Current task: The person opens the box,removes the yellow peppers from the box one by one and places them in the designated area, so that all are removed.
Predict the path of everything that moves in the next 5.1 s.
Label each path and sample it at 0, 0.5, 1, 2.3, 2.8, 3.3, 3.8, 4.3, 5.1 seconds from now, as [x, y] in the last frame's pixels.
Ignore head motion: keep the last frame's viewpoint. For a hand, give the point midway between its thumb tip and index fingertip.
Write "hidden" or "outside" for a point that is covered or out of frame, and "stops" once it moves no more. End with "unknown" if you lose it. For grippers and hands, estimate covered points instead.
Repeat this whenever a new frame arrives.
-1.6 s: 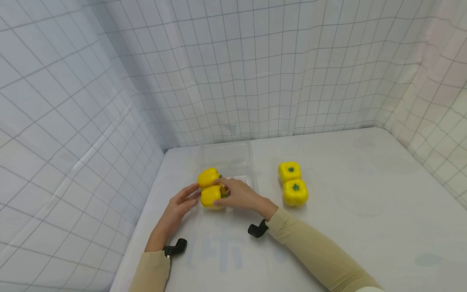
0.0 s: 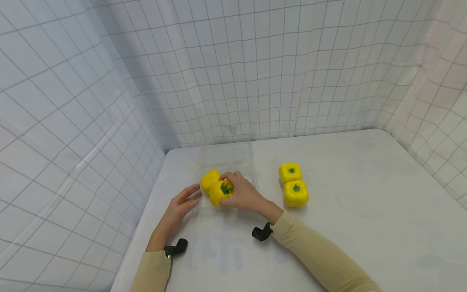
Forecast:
yellow bell pepper: [220, 192] [222, 189] [226, 187] [240, 175] [252, 170] [264, 164] [277, 159] [289, 156] [305, 151]
right hand: [212, 192] [213, 189] [215, 186] [229, 174] [240, 170] [252, 164] [265, 159] [277, 155] [294, 150]

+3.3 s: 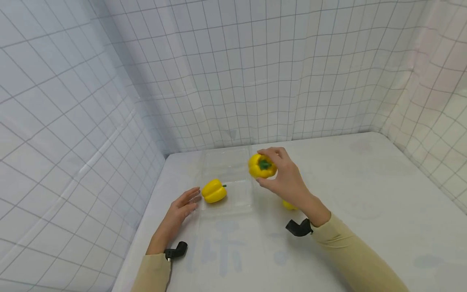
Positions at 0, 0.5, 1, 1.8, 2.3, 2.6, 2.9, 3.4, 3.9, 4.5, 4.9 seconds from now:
yellow bell pepper: [262, 166] [274, 161] [287, 158] [301, 153] [309, 153] [311, 158] [311, 162] [310, 168] [310, 173] [308, 176] [307, 177]
right hand: [251, 166] [263, 161] [275, 157] [291, 152] [299, 152] [300, 156] [299, 161] [298, 168] [297, 172] [295, 175] [296, 176]

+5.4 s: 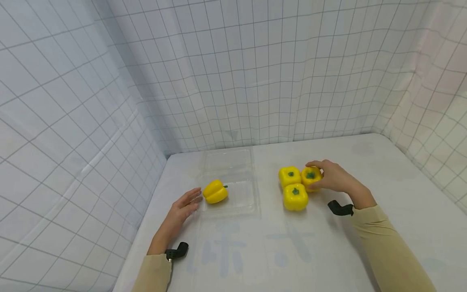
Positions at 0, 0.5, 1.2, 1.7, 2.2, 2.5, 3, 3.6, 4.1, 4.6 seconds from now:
right hand: [299, 177] [301, 175] [293, 166] [276, 163] [257, 167] [248, 170] [235, 176] [221, 184] [213, 186] [211, 187]

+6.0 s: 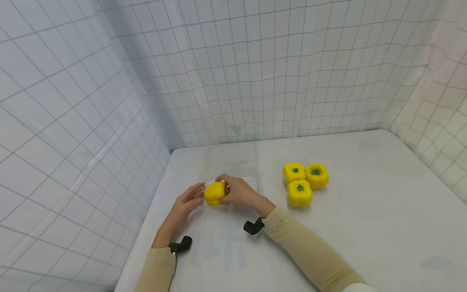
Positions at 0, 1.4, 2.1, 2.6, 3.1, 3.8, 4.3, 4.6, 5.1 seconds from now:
yellow bell pepper: [215, 193] [218, 187] [221, 184] [220, 177] [226, 170] [239, 161] [252, 158] [259, 155] [273, 154]
right hand: [210, 193] [212, 186] [214, 183] [214, 176] [220, 169] [234, 161] [246, 157] [254, 155] [267, 152]

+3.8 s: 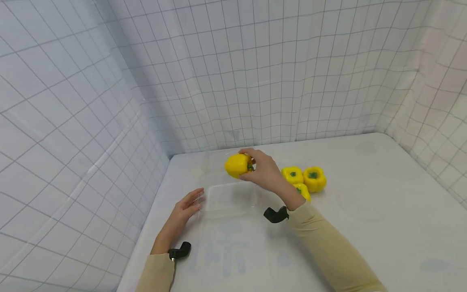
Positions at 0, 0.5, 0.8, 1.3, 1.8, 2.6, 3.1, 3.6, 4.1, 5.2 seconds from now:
yellow bell pepper: [237, 165] [249, 162] [257, 159] [270, 158] [281, 161] [299, 168] [310, 174] [324, 180] [328, 187] [321, 198]
right hand: [232, 165] [244, 161] [251, 159] [264, 156] [274, 159] [292, 167] [302, 173] [317, 179] [319, 186] [312, 197]

